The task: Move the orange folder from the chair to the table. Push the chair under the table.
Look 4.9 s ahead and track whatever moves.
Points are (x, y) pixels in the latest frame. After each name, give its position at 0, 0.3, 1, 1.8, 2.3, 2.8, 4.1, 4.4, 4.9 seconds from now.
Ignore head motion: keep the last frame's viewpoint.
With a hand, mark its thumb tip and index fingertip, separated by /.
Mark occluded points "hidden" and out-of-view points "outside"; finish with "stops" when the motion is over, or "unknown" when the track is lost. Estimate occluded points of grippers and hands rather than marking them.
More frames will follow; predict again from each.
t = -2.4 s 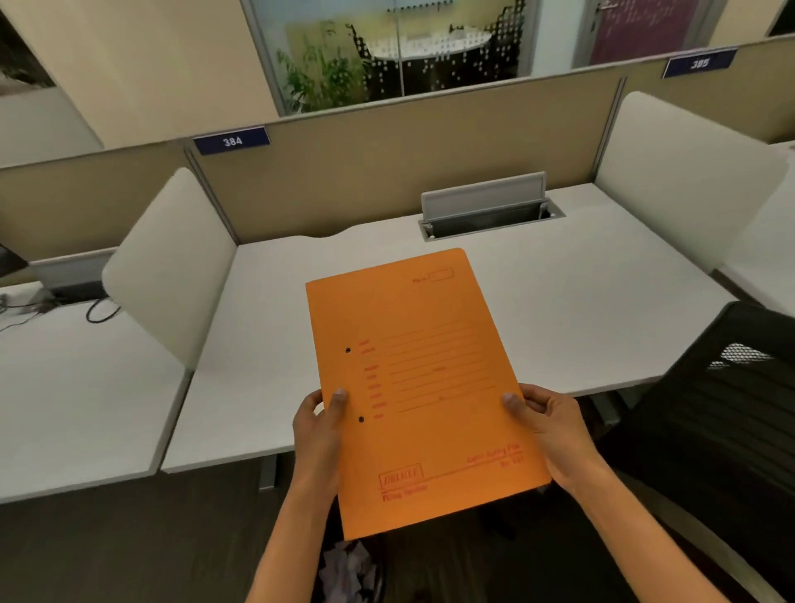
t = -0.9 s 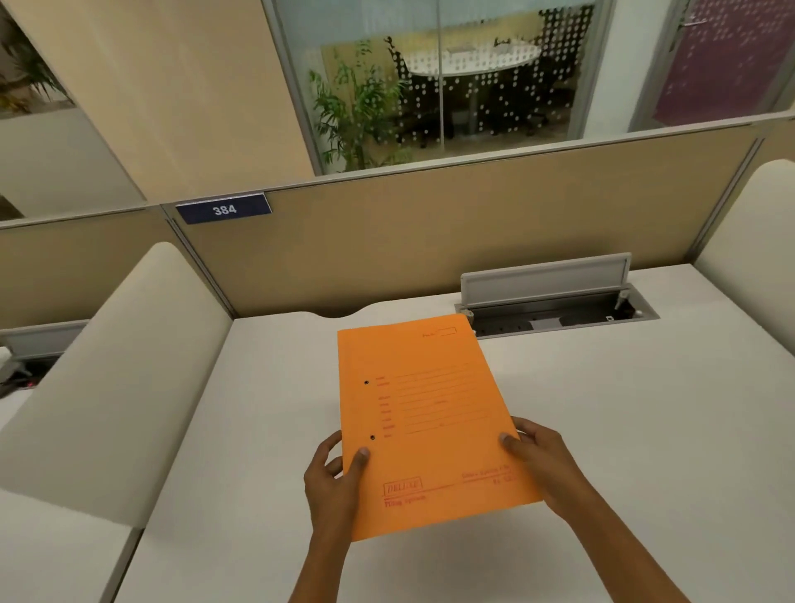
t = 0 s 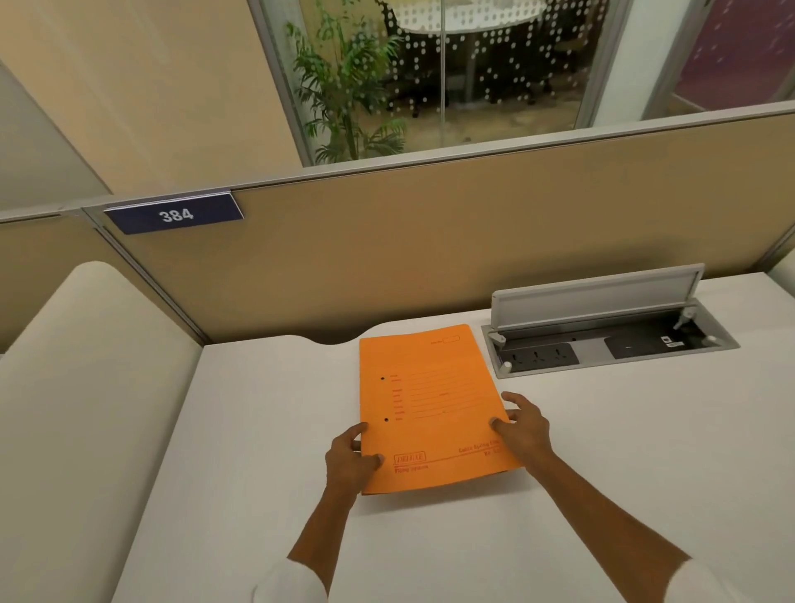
orange folder: (430, 404) (434, 401) (426, 391) (424, 384) (428, 379) stops
left hand: (380, 456)/(362, 425) (387, 449)/(372, 419) (403, 448)/(379, 417) (423, 457)/(375, 406) (423, 434)/(376, 389) (472, 463)/(428, 420) outside outside outside
right hand: (493, 419)/(503, 396) (493, 415)/(496, 394) (462, 420)/(470, 392) (451, 423)/(469, 384) (465, 428)/(489, 376) (515, 479)/(529, 409) outside outside outside

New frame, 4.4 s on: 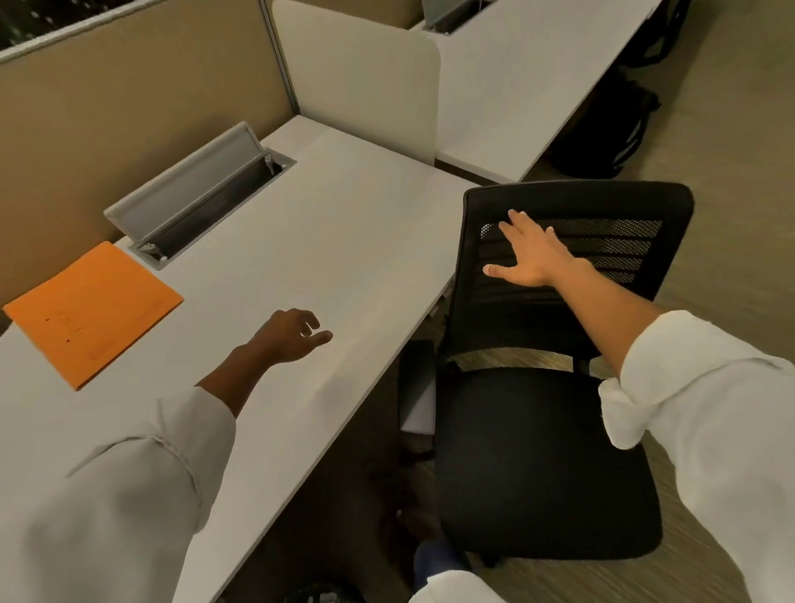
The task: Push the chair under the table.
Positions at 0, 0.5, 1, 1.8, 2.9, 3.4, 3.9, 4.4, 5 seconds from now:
black mesh office chair: (547, 361) (547, 361) (547, 361) (538, 348) (584, 354) (631, 381) (698, 402) (730, 410) (749, 488)
left hand: (330, 335)/(314, 332) (285, 350)/(272, 349) (277, 336)/(265, 335) (310, 348)/(301, 348) (500, 403)/(475, 403) (619, 375)/(573, 364) outside/(692, 339) outside/(787, 383) outside
right hand: (486, 269)/(505, 222) (474, 253)/(503, 216) (483, 238)/(508, 199) (490, 228)/(502, 181) (623, 254)/(594, 196) (732, 296)/(700, 227) outside outside outside

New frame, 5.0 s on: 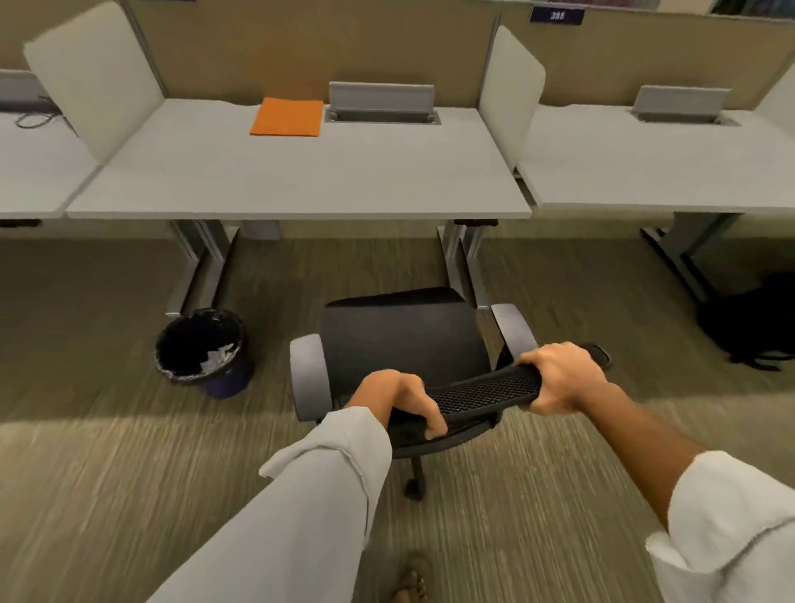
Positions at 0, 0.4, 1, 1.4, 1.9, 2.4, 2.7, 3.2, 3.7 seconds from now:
black mesh office chair: (422, 383) (412, 393) (395, 373) (380, 333) (354, 286) (321, 249) (317, 235) (312, 223) (304, 215)
left hand: (432, 438)/(420, 410) (378, 455)/(382, 413) (377, 412)/(341, 387) (358, 347)/(329, 343) (328, 283)/(303, 281) (294, 233)/(278, 241) (291, 210)/(276, 220) (283, 193)/(271, 201) (276, 182)/(264, 186)
right hand: (516, 403)/(516, 377) (474, 425)/(485, 396) (450, 395)/(459, 369) (408, 351)/(429, 322) (372, 277)/(391, 264) (335, 221)/(356, 220) (329, 197)/(349, 200) (319, 183)/(346, 194) (313, 178)/(342, 169)

